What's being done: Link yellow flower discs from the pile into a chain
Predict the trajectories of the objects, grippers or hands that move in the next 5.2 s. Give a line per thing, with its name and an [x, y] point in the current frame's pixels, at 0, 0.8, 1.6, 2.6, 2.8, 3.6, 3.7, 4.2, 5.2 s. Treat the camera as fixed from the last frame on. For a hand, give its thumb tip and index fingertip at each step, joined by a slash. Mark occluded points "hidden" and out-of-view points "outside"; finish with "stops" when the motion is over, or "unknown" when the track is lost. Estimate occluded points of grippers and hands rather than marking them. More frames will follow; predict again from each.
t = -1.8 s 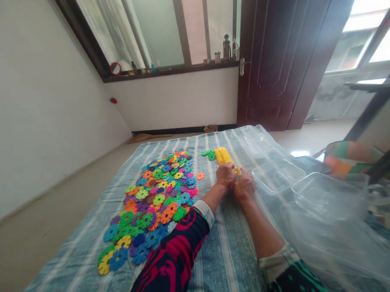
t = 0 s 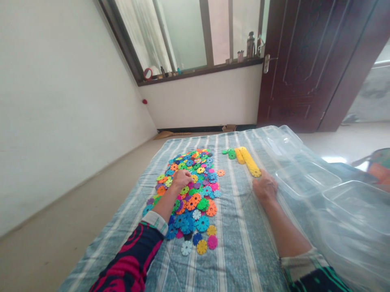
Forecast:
yellow flower disc: hidden [250, 176] [257, 172] [256, 173] [256, 173] [256, 173] [256, 173] hidden hidden
yellow flower disc: [200, 170] [200, 170] [200, 170] [200, 170] [201, 170] [244, 173] [251, 175] [258, 171] [257, 174]
left hand: [192, 181]/[191, 179] [245, 176]/[248, 175] [250, 170]/[253, 171] [197, 172]/[198, 174] [202, 171]/[199, 174] [238, 171]/[241, 171] [246, 173]/[250, 173] [251, 170]/[254, 170] [186, 178]/[188, 178]

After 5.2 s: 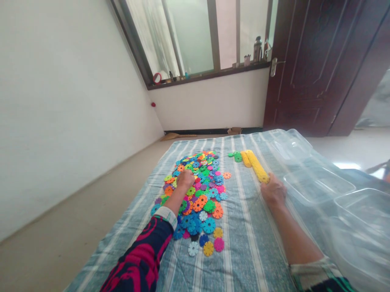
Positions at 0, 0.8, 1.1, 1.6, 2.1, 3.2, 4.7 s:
yellow flower disc: [195, 178] [208, 170] [256, 179] [264, 176] [265, 178] hidden hidden
left hand: [192, 178]/[194, 179] [206, 169]/[207, 170] [252, 178]/[255, 178] [258, 174]/[262, 173] [234, 192]/[234, 191] unknown

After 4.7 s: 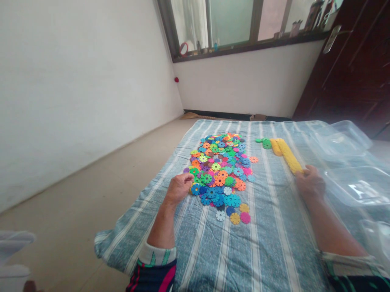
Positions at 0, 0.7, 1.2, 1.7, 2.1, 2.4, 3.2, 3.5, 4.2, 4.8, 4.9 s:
pair of yellow flower discs: [191, 186] [195, 186] [198, 189] [199, 182] [214, 182] [224, 186] [240, 182] [292, 169] [298, 169] stops
left hand: [192, 182]/[195, 182] [193, 190]/[195, 187] [200, 193]/[198, 190] [200, 182]/[197, 183] [212, 183]/[211, 181] [223, 187]/[221, 185] [229, 189]/[228, 186] [227, 187]/[226, 187] [226, 188]/[226, 191] stops
right hand: [297, 172]/[305, 166] [298, 172]/[305, 166] [298, 172]/[305, 166] [299, 172]/[306, 166] [285, 168]/[284, 160] [243, 185]/[241, 178] [245, 180]/[244, 184] [295, 168]/[293, 168] [302, 168]/[300, 165] [295, 170]/[300, 165] [296, 170]/[300, 165]

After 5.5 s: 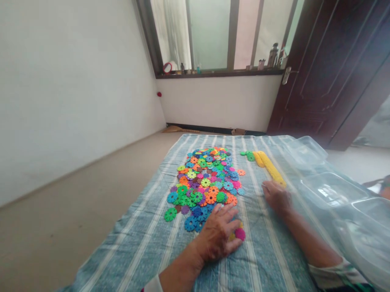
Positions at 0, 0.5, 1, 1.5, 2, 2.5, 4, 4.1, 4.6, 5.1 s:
golden yellow flower disc: [232, 236] [239, 223] stops
small golden yellow flower disc: [241, 225] hidden hidden hidden hidden [217, 199] stops
magenta flower disc: [241, 234] [232, 215] [229, 208] [225, 199] [223, 192] [223, 196] stops
green flower disc: [171, 214] [171, 214] [171, 214] [171, 214] [171, 214] [171, 214] [172, 216] [172, 217] [177, 211] [181, 205]
left hand: [242, 241]/[241, 228] [232, 220]/[232, 214] [228, 211]/[228, 206] [224, 203]/[224, 198] [222, 195]/[221, 193] [210, 191]/[212, 188] [175, 209]/[169, 209] [174, 214]/[170, 210] [180, 208]/[177, 206] [185, 200]/[181, 200]
right hand: [264, 186]/[262, 187] [260, 190]/[258, 189] [260, 190]/[259, 191] [259, 190]/[258, 191] [260, 190]/[258, 192] [260, 190]/[259, 191] [262, 191]/[260, 191] [262, 191]/[260, 191] [262, 190]/[260, 191] [238, 215]/[240, 211]

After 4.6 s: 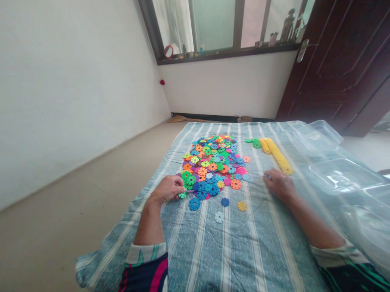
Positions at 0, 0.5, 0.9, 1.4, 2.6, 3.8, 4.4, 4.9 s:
golden yellow flower disc: [242, 206] [242, 206] [240, 207] [246, 197] [266, 149] hidden hidden hidden
small golden yellow flower disc: [221, 184] [221, 184] [221, 184] [221, 184] [221, 184] [218, 181] [247, 162] [267, 150]
green flower disc: [182, 193] [185, 188] [185, 190] [191, 182] [191, 179] stops
left hand: [185, 191]/[182, 189] [189, 184]/[185, 184] [189, 186]/[185, 186] [195, 178]/[191, 179] [192, 175]/[189, 175] stops
right hand: [265, 176]/[263, 177] [241, 198]/[242, 195] [241, 209]/[243, 207] [248, 197]/[247, 198] [270, 150]/[265, 149] [220, 187]/[221, 185] [255, 152]/[252, 155] [270, 149]/[267, 151]

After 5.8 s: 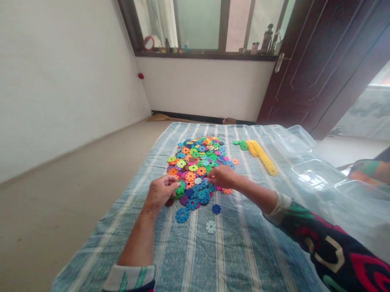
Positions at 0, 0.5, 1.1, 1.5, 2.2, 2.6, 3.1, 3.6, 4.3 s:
small golden yellow flower disc: hidden hidden hidden hidden hidden [203, 182] [223, 158] [255, 152] [255, 154]
right hand: [209, 181]/[212, 183] [207, 189]/[208, 181] [209, 179]/[208, 178] [208, 185]/[208, 179] [208, 184]/[206, 181] [206, 182]/[207, 183] [223, 157]/[225, 158] [257, 153]/[255, 154] [257, 154]/[254, 154]

